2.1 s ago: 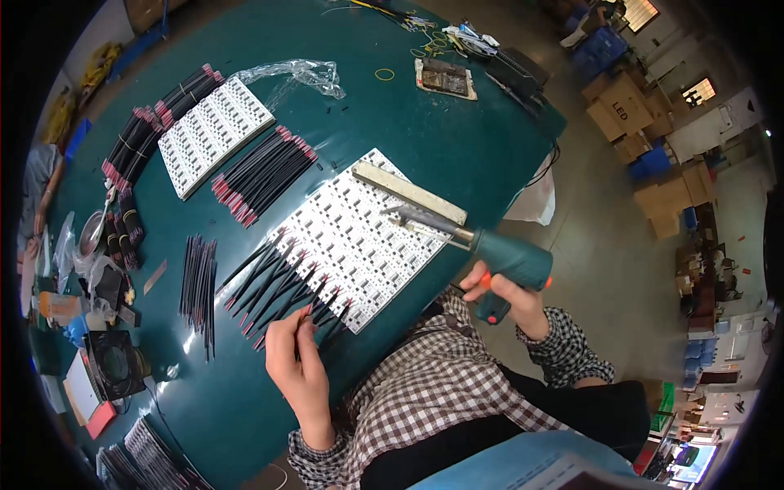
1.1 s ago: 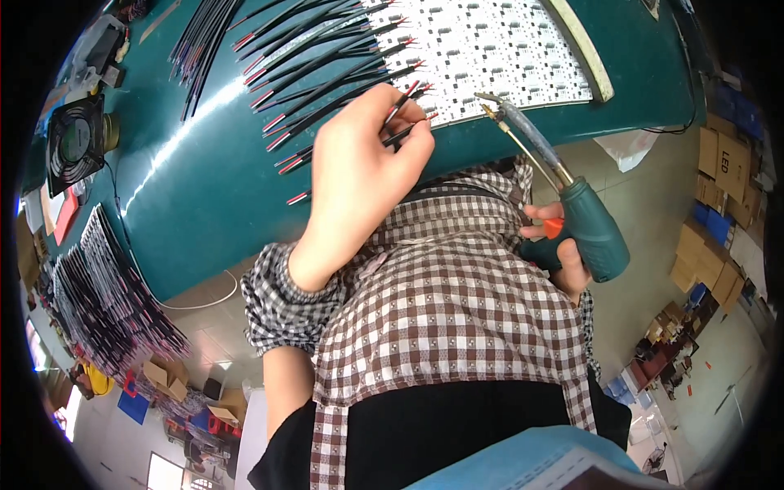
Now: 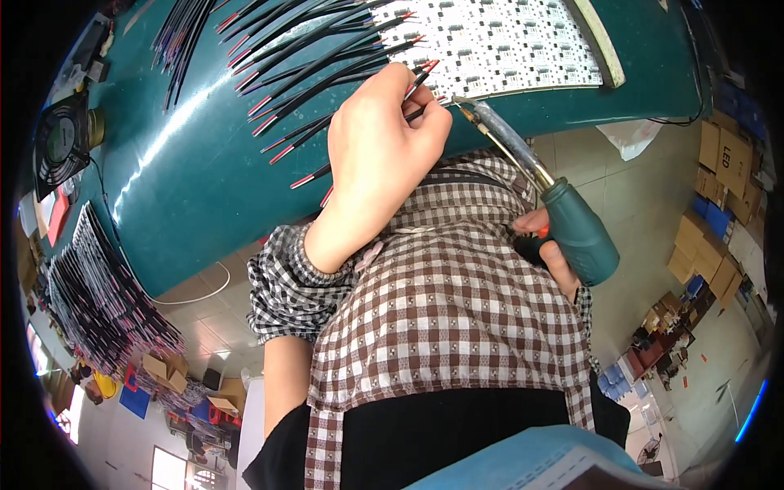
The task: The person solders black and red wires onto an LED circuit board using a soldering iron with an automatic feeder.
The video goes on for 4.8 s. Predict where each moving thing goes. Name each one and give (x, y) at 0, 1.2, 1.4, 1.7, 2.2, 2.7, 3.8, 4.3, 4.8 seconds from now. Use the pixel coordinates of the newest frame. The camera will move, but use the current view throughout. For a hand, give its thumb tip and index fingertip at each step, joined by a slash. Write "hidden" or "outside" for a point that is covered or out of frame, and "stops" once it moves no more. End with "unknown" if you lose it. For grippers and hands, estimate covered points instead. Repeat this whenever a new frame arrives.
right hand: (535, 249)/(530, 217) (533, 250)/(531, 222) (544, 247)/(530, 212) (544, 250)/(533, 208) (540, 246)/(530, 209) (540, 245)/(530, 211) (540, 249)/(532, 206) (544, 244)/(539, 193) (533, 239)/(534, 202)

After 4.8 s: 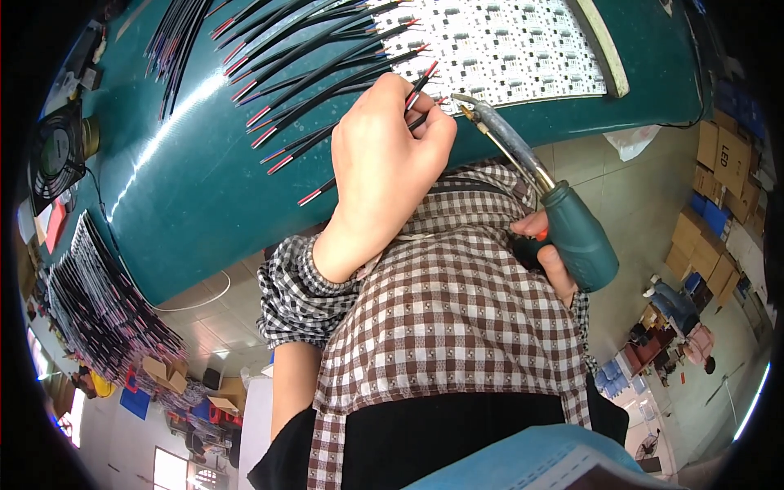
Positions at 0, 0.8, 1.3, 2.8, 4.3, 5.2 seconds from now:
green soldering gun with solder feeder: (565, 209) (569, 213) (593, 162) (696, 114) (669, 87) (627, 60)
black wire with red tips: (415, 122) (415, 125) (354, 175) stops
handful of black wires with red and blue tips: hidden hidden hidden outside (84, 65) outside
left hand: (433, 113)/(413, 112) (429, 113)/(411, 115) (299, 125)/(316, 112) unknown
right hand: (532, 252)/(533, 213) (550, 253)/(529, 211) (587, 194)/(565, 147) (705, 150)/(665, 88) (677, 121)/(635, 69) (637, 89)/(592, 51)

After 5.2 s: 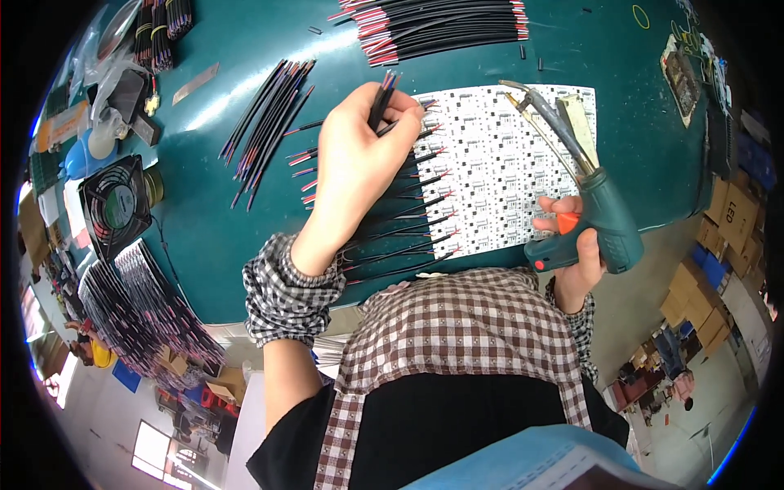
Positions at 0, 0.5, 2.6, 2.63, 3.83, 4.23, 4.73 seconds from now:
green soldering gun with solder feeder: (600, 197) (572, 205) (568, 201) (566, 201) (558, 200) (574, 199) (587, 193)
handful of black wires with red and blue tips: (377, 110) (404, 94) (409, 99) (410, 99) (422, 107) stops
left hand: (417, 113)/(411, 114) (430, 111)/(417, 109) (432, 110)/(417, 112) (432, 110)/(416, 112) (432, 111)/(416, 115) (434, 112)/(419, 111) (439, 110)/(431, 101)
right hand: (594, 230)/(579, 181) (554, 243)/(542, 204) (545, 244)/(532, 209) (541, 247)/(530, 212) (520, 240)/(532, 195) (538, 239)/(535, 206) (569, 233)/(550, 198)

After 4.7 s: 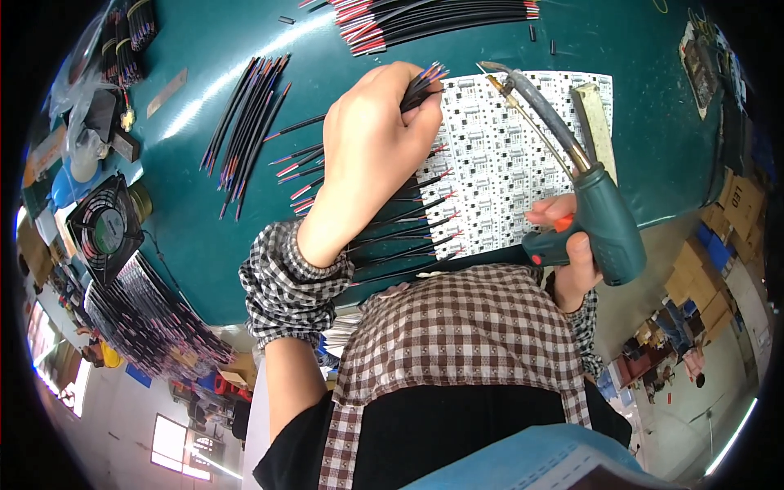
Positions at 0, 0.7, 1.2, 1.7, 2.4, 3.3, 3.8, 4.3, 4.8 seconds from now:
green soldering gun with solder feeder: (598, 192) (605, 193) (604, 193) (586, 204) (562, 189) (562, 188) (562, 189) (586, 197) (599, 213)
handful of black wires with red and blue tips: (413, 94) (407, 85) (402, 92) (409, 91) hidden (414, 91) (415, 90) (403, 88) (397, 110)
left hand: (432, 98)/(423, 89) (428, 99)/(415, 79) (424, 94)/(410, 86) (426, 95)/(405, 97) unknown
right hand: (576, 238)/(556, 195) (592, 236)/(576, 173) (591, 236)/(579, 171) (564, 250)/(547, 202) (523, 235)/(531, 195) (524, 236)/(529, 204) (520, 235)/(532, 194) (556, 242)/(542, 200) (576, 252)/(566, 201)

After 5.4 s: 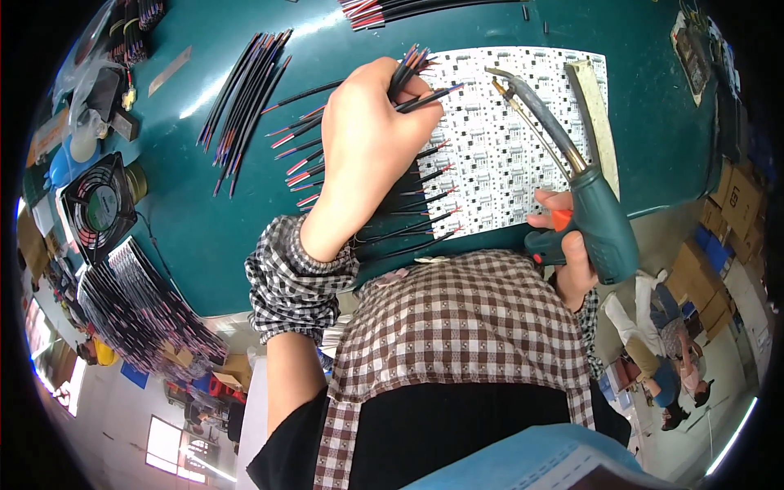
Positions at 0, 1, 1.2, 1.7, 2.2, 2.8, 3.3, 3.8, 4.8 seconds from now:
green soldering gun with solder feeder: (592, 196) (525, 156) (602, 165) (584, 199) (568, 200) (565, 204) (576, 204) (572, 201) (567, 199)
handful of black wires with red and blue tips: (401, 81) (468, 168) (407, 124) (407, 83) (413, 87) (415, 87) (419, 89) (417, 82) (420, 79)
left hand: (424, 102)/(407, 94) (501, 182)/(497, 190) (451, 131)/(444, 130) (430, 99)/(413, 100) (433, 102)/(416, 100) (434, 100)/(414, 101) (436, 96)/(416, 97) stops
right hand: (572, 235)/(557, 188) (505, 229)/(508, 130) (573, 227)/(575, 129) (565, 242)/(553, 191) (547, 243)/(537, 216) (520, 253)/(547, 193) (533, 257)/(542, 205) (549, 244)/(540, 205) (539, 238)/(533, 215)

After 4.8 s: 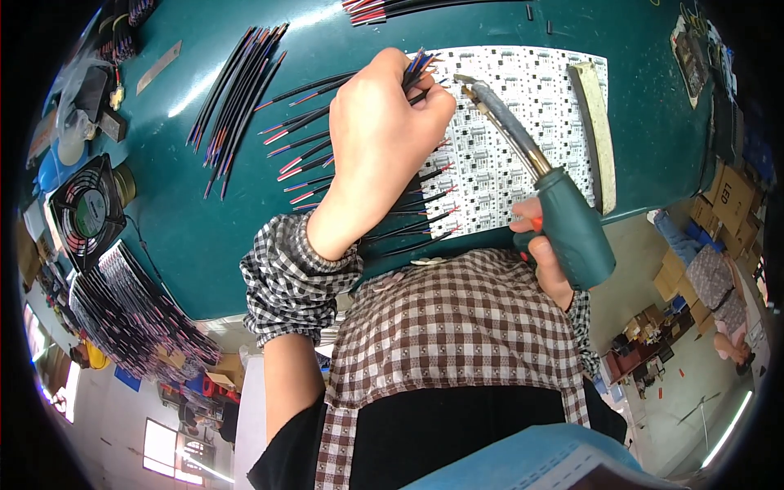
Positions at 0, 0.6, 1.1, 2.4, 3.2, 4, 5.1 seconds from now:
green soldering gun with solder feeder: (560, 196) (555, 190) (564, 194) (556, 184) (574, 193) (570, 210) (555, 208)
handful of black wires with red and blue tips: (412, 76) (409, 75) (408, 74) (410, 74) (394, 87) (408, 98) (412, 96)
left hand: (429, 88)/(411, 91) (429, 88)/(412, 89) (427, 87)/(411, 88) (427, 86)/(406, 90) (410, 89)/(401, 86) (421, 105)/(403, 106) (426, 113)/(412, 109)
right hand: (532, 235)/(525, 212) (531, 234)/(527, 205) (540, 239)/(529, 204) (521, 225)/(520, 220) (543, 239)/(532, 214) (536, 255)/(546, 191) (534, 249)/(524, 219)

